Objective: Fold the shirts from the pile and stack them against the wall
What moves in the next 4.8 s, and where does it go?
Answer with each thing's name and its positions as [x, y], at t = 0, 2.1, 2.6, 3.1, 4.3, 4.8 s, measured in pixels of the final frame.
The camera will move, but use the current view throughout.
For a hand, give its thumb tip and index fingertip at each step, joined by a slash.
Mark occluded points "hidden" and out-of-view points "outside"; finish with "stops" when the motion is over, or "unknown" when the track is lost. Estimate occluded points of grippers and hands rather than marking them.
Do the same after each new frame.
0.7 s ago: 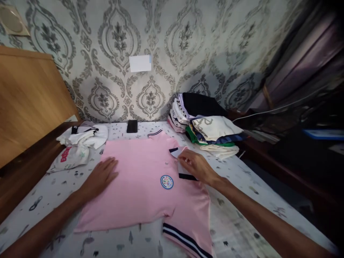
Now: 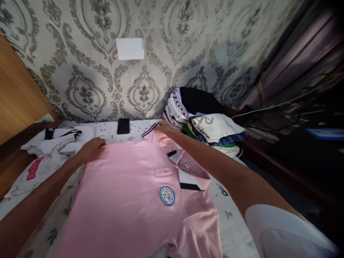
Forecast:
pink polo shirt: [140, 197] [140, 209] [141, 206] [135, 183] [147, 177] [146, 176]
left hand: [103, 147]/[102, 149] [80, 225]/[81, 214] outside [78, 210]/[73, 202] [98, 206]/[107, 187] [80, 174]/[86, 169]

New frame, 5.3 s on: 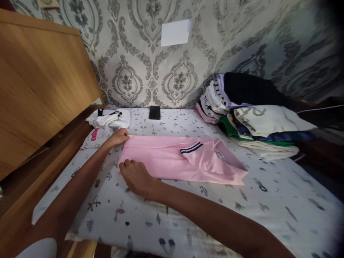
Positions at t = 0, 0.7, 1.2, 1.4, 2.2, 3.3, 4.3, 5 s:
pink polo shirt: [177, 159] [195, 159] stops
left hand: [129, 138]/[127, 137] [178, 136]/[175, 134] [174, 138]/[180, 135] [178, 140]/[182, 139] [179, 164]/[183, 155] [164, 160]/[164, 161] [147, 188]/[155, 180] [149, 145]/[151, 145]
right hand: [128, 174]/[123, 170] [184, 175]/[186, 171] [180, 164]/[182, 167] [182, 168]/[181, 167] [190, 159]/[187, 147] [173, 154]/[165, 150] [160, 152]/[159, 146] [160, 153]/[159, 146]

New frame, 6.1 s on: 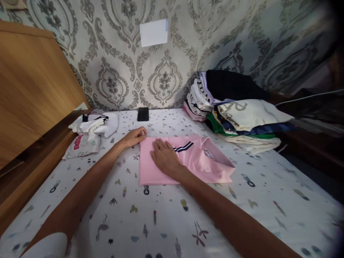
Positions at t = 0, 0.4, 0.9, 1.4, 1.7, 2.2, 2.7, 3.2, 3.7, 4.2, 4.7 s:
pink polo shirt: [185, 160] [185, 158] [185, 159] [185, 160] [182, 161] [181, 161] [193, 159] [200, 161] [199, 156] [196, 158] [199, 158]
left hand: [146, 137]/[146, 137] [137, 147]/[138, 146] [136, 186]/[137, 188] [141, 151]/[137, 148] [146, 155]/[142, 152] [149, 157]/[145, 156] [186, 137]/[178, 134] [207, 152]/[205, 142] [212, 167]/[212, 152] [195, 140]/[193, 134] [183, 145]/[183, 145]
right hand: [152, 150]/[153, 142] [152, 150]/[152, 143] [152, 151]/[152, 145] [166, 151]/[156, 140] [176, 154]/[175, 149] [177, 155]/[173, 150] [200, 140]/[179, 134] unknown

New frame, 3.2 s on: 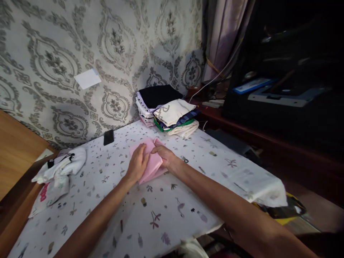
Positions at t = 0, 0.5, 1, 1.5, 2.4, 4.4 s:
pink polo shirt: [149, 161] [149, 157] [154, 159] [151, 158] [154, 154] [162, 97]
left hand: [147, 152]/[147, 145] [158, 161]/[158, 150] [147, 145]/[147, 140] [134, 153]/[135, 153] [142, 145]/[145, 126] [62, 163]/[63, 160]

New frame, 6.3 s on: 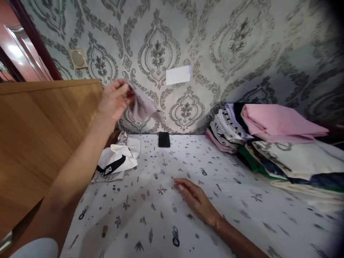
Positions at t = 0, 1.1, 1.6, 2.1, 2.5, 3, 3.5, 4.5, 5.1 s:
mauve T-shirt with black logos: [141, 104] hidden hidden [204, 165] [177, 206] [181, 224] [197, 197] [222, 130] [209, 209]
white shirt with red lattice pattern: [123, 138] [122, 123] [122, 134] [118, 142] stops
left hand: [128, 88]/[127, 86] [117, 101]/[119, 102] [106, 115]/[106, 118] [149, 175]/[149, 161] [150, 190]/[145, 179] [162, 188]/[156, 185] [143, 190]/[139, 185] [153, 108]/[147, 110] [147, 209]/[145, 208]

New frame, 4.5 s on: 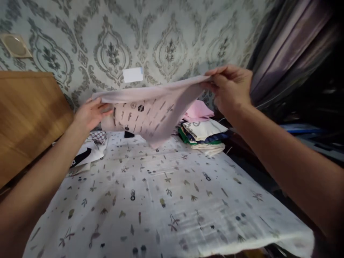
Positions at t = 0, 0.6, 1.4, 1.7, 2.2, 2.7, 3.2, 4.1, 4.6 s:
mauve T-shirt with black logos: [149, 111] [148, 162] [147, 171] [146, 169] [144, 172] [143, 171] [149, 168] [149, 167] [147, 170]
left hand: [104, 98]/[99, 100] [109, 176]/[108, 178] [125, 164]/[126, 164] [131, 153]/[133, 148] [123, 142]/[122, 143] [120, 141]/[121, 140] [145, 158]/[146, 151] [138, 173]/[139, 165] [138, 213]/[138, 213]
right hand: [207, 75]/[206, 75] [202, 197]/[196, 207] [163, 168]/[161, 170] [154, 144]/[151, 142] [154, 133]/[156, 132] [157, 130]/[158, 127] [165, 154]/[164, 147] [164, 170]/[163, 171] [179, 222]/[180, 231]

